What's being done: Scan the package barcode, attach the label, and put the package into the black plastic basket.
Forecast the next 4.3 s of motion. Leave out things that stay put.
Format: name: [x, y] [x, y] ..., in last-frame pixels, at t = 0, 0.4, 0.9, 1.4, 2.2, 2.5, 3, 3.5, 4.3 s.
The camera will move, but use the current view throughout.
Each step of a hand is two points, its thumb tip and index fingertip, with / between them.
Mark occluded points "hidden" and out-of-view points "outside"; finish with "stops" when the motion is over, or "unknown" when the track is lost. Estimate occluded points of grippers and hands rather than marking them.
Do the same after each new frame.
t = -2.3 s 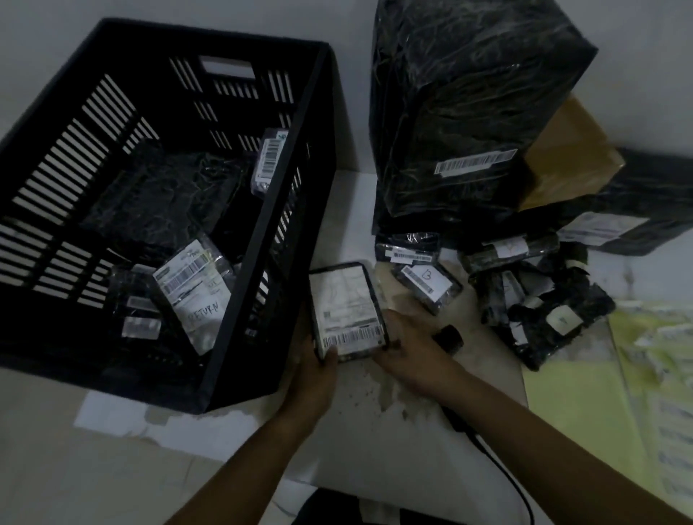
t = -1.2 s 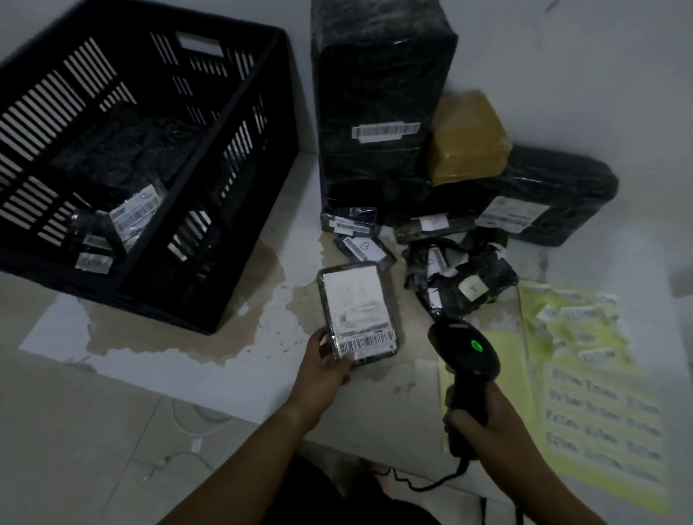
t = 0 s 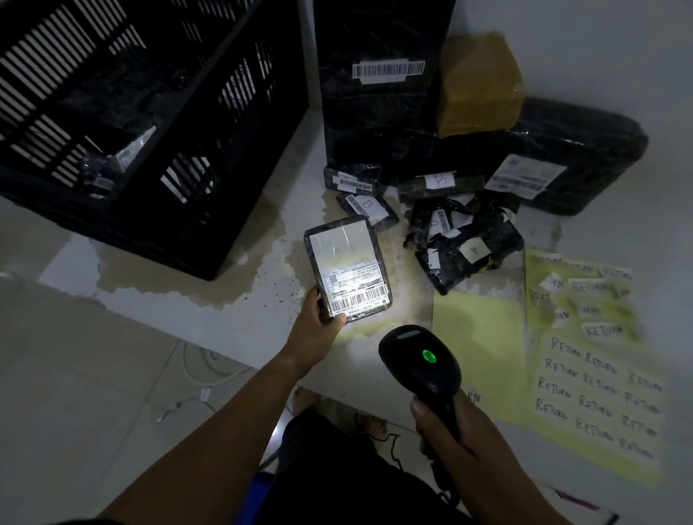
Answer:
flat black package with white shipping label: [348, 270] [348, 270] [348, 269] [353, 265] [342, 266] [322, 290] [324, 305] [318, 295] [318, 295]
black handheld barcode scanner: [429, 384] [425, 387] [427, 395] [428, 395] [427, 363] [404, 292] [384, 270] [382, 276] [382, 276]
left hand: [343, 315]/[330, 285] [344, 317]/[330, 286] [344, 315]/[330, 286] [337, 302]/[326, 270] [325, 260]/[328, 224] [312, 260]/[310, 241] [307, 274]/[306, 255] [346, 331]/[365, 291] [420, 382]/[452, 356]
right hand: [419, 408]/[410, 385] [411, 404]/[406, 388] [413, 420]/[405, 386] [420, 423]/[413, 378] [407, 384]/[407, 362] [389, 325]/[400, 289] [370, 298]/[396, 269] [494, 347]/[503, 329] [483, 403]/[483, 398]

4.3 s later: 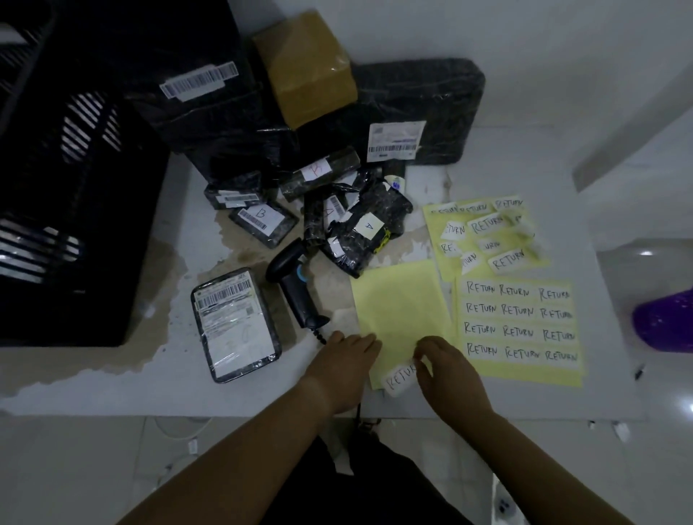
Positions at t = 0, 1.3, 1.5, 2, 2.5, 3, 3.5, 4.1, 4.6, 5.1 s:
flat black package with white shipping label: [235, 325] [235, 325] [235, 325] [234, 325] [237, 328] [183, 297] [55, 204] outside outside [5, 91]
white RETURN sticker: [401, 378] [213, 326] [214, 327] [224, 329] [227, 331] [147, 304] outside outside outside outside
left hand: [355, 368]/[380, 331] [217, 323]/[214, 329] [216, 330]/[211, 332] [216, 324]/[215, 330] [220, 329]/[222, 327] [119, 312]/[136, 292] outside outside outside outside
right hand: [418, 365]/[417, 360] [248, 318]/[254, 315] [249, 319]/[254, 316] [232, 324]/[264, 283] [247, 315]/[261, 300] [219, 293]/[213, 281] [80, 200]/[75, 202] outside outside outside

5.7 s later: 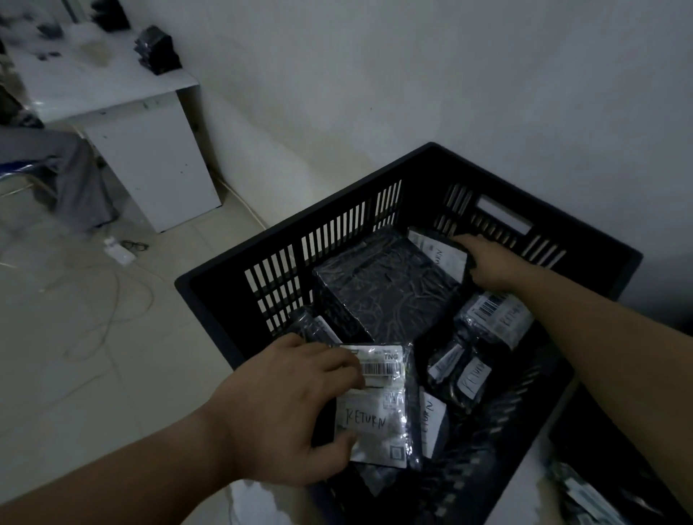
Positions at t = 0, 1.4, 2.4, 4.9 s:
left hand: [357, 440]/[363, 394] outside outside unknown
right hand: [464, 272]/[452, 245] outside outside unknown

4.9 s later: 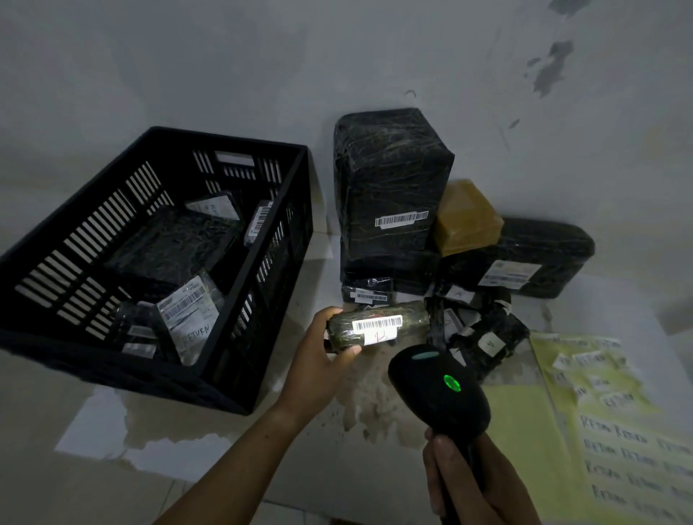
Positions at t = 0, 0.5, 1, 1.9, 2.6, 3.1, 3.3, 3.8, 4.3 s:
cylindrical black package marked B: hidden hidden hidden [363, 347] [403, 415] [507, 456] [531, 434] [571, 379] [554, 366]

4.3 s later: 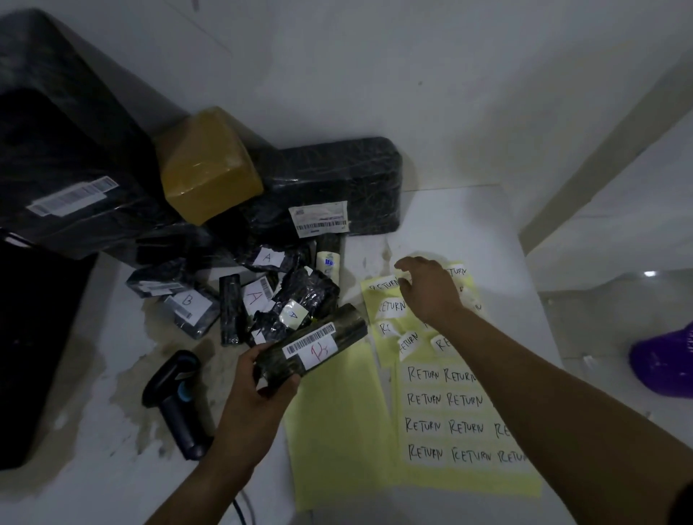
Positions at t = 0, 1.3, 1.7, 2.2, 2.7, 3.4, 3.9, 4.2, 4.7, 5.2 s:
cylindrical black package marked B: [311, 346] [324, 357] [318, 367] [305, 389] [274, 421] [236, 464] [244, 464] [241, 464] [237, 459] [144, 425]
white RETURN sticker: [456, 271] [453, 273] [482, 253] [366, 423] [266, 470] [246, 479] [244, 484] [239, 479] [230, 465] [133, 430]
left hand: [294, 377]/[278, 348] [307, 390]/[291, 356] [301, 401]/[282, 369] [253, 426]/[256, 381] [225, 441]/[215, 407] [221, 499]/[188, 425] [206, 472]/[178, 433] [162, 489]/[170, 436] [159, 458]/[185, 416] [96, 434]/[97, 384]
right hand: [402, 280]/[398, 266] [467, 272]/[471, 272] [493, 259]/[494, 263] [379, 426]/[386, 446] [284, 468]/[294, 491] [255, 482]/[279, 486] [244, 504]/[295, 395] [250, 483]/[297, 401] [239, 485]/[256, 398] [144, 445]/[99, 401]

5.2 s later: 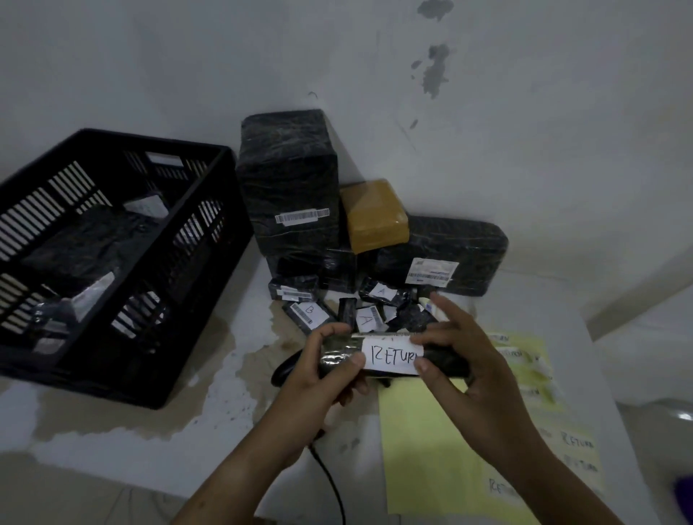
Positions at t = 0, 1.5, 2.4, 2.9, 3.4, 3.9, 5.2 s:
cylindrical black package marked B: [394, 356] [155, 250] [154, 261] [154, 261] hidden hidden hidden
white RETURN sticker: [393, 355] [147, 262] [146, 266] [146, 266] hidden hidden hidden
left hand: [359, 355]/[356, 327] outside outside [93, 325]/[119, 300] [274, 319]/[292, 295] [270, 306]/[283, 287] unknown
right hand: [417, 360]/[413, 324] [149, 239]/[162, 217] [74, 246]/[70, 213] [247, 379]/[254, 331] [304, 388]/[317, 349] [268, 415]/[305, 376] unknown

